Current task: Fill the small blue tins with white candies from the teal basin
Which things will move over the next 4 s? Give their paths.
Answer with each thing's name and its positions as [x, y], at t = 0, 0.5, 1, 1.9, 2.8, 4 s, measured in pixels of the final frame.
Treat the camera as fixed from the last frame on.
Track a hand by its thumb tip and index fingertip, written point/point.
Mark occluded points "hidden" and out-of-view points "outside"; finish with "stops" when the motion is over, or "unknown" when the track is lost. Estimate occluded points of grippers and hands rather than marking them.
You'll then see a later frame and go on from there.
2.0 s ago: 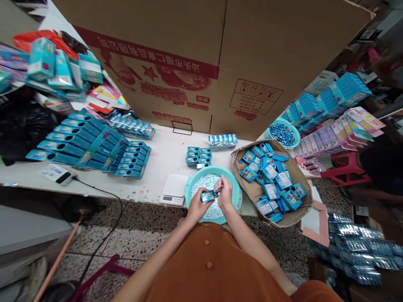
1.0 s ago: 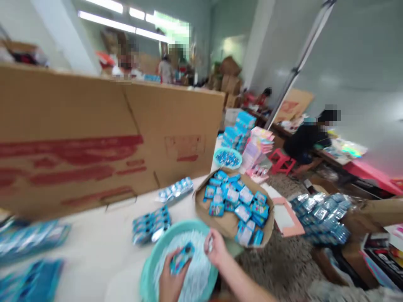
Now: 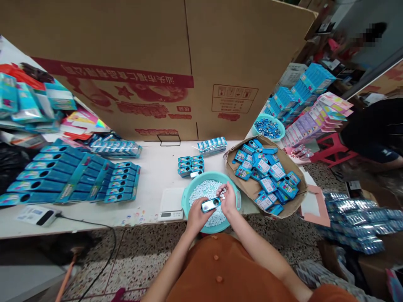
small blue tin: [210, 205] [213, 203] [215, 201] [202, 196] [177, 176] [183, 175]
left hand: [214, 209]/[209, 200] [217, 208]/[212, 199] [221, 205]/[215, 197] [208, 200]/[203, 193] [180, 179]/[177, 175] [183, 201]/[172, 192]
right hand: [227, 182]/[224, 189] [227, 182]/[224, 194] [230, 183]/[222, 191] [213, 190]/[214, 187] [214, 210]/[213, 210] [265, 202]/[269, 196]

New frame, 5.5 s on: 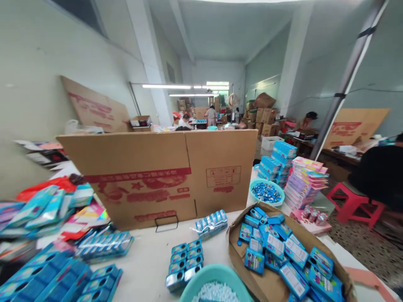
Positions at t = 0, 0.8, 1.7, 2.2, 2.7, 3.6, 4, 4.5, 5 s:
right hand: [223, 267]/[222, 258] outside/[214, 295] outside outside outside [226, 285]/[226, 297] [222, 286]/outside [221, 286]/[220, 299] [219, 283]/[216, 296]

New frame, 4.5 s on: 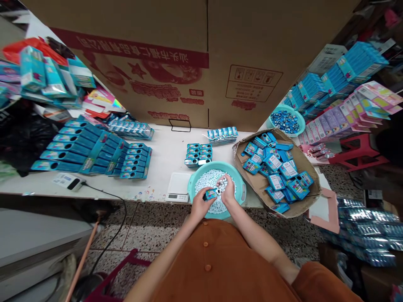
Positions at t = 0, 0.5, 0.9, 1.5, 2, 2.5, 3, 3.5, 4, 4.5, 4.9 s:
small blue tin: [212, 193] [212, 191] [212, 191] [211, 193] [212, 192] [211, 191] [210, 191] [210, 193] [202, 191] [199, 193] [199, 193]
left hand: [215, 197]/[213, 189] [217, 195]/[213, 187] [216, 194]/[212, 187] [215, 195]/[212, 187] [216, 196]/[212, 188] [215, 195]/[212, 187] [216, 194]/[212, 186] [213, 195]/[210, 188] [207, 194]/[200, 188] [203, 196]/[198, 190] [203, 197]/[198, 190]
right hand: [226, 175]/[223, 181] [225, 174]/[221, 179] [224, 175]/[221, 182] [223, 176]/[218, 184] [222, 176]/[217, 183] [224, 173]/[217, 181] [223, 173]/[216, 180] [214, 190]/[210, 187] [217, 187]/[217, 186] [208, 205]/[214, 205] [211, 195]/[216, 202]

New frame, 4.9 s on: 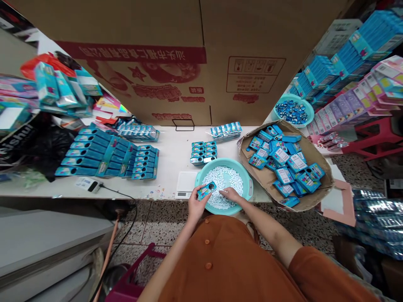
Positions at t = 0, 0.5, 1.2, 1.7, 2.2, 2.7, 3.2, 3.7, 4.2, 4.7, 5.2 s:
small blue tin: [207, 190] [210, 190] [217, 191] [217, 192] [216, 192] [215, 188] [217, 189] [209, 193] [212, 192] [219, 190] [225, 192]
handful of white candies: hidden [234, 179] [226, 183] [225, 184] [225, 183] hidden hidden hidden hidden hidden hidden
left hand: [210, 193]/[205, 187] [213, 193]/[209, 186] [221, 195]/[217, 187] [221, 196]/[217, 188] [221, 195]/[217, 187] [219, 192]/[214, 185] [220, 191]/[216, 185] [214, 195]/[208, 190] [217, 194]/[210, 188] [221, 192]/[215, 185] [227, 196]/[223, 189]
right hand: [219, 191]/[224, 198] [234, 170]/[232, 172] [229, 171]/[225, 182] [227, 172]/[224, 183] [226, 171]/[224, 182] [239, 170]/[240, 176] [236, 172]/[231, 176] [222, 199]/[225, 193] [223, 191]/[227, 195] [239, 177]/[236, 178] [240, 172]/[239, 177]

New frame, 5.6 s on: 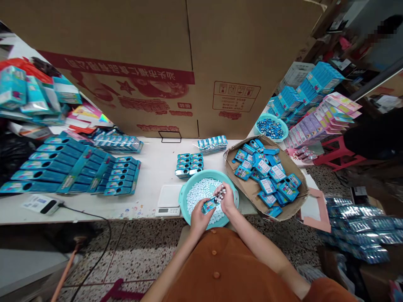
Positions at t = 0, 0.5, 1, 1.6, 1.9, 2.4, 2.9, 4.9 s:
small blue tin: [211, 204] [211, 202] [210, 201] [211, 200] [187, 180] [163, 162] [169, 159] [175, 156]
left hand: [214, 207]/[210, 200] [215, 205]/[210, 198] [214, 204]/[209, 197] [214, 204]/[209, 197] [192, 183]/[186, 179] [165, 160]/[158, 159] [171, 161]/[168, 157] unknown
right hand: [223, 183]/[220, 192] [221, 184]/[218, 189] [220, 187]/[214, 186] [222, 185]/[217, 188] [233, 183]/[229, 187] [229, 197]/[226, 202] [222, 200]/[219, 206] [256, 179]/[258, 167]

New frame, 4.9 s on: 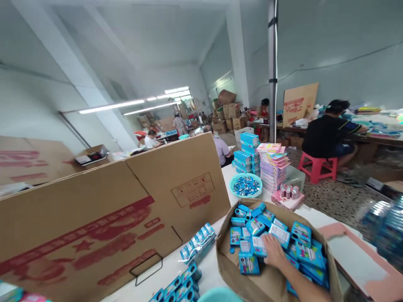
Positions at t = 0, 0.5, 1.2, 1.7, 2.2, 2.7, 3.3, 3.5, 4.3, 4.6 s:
small blue tin: [260, 246] [245, 286] outside outside outside outside outside outside outside outside

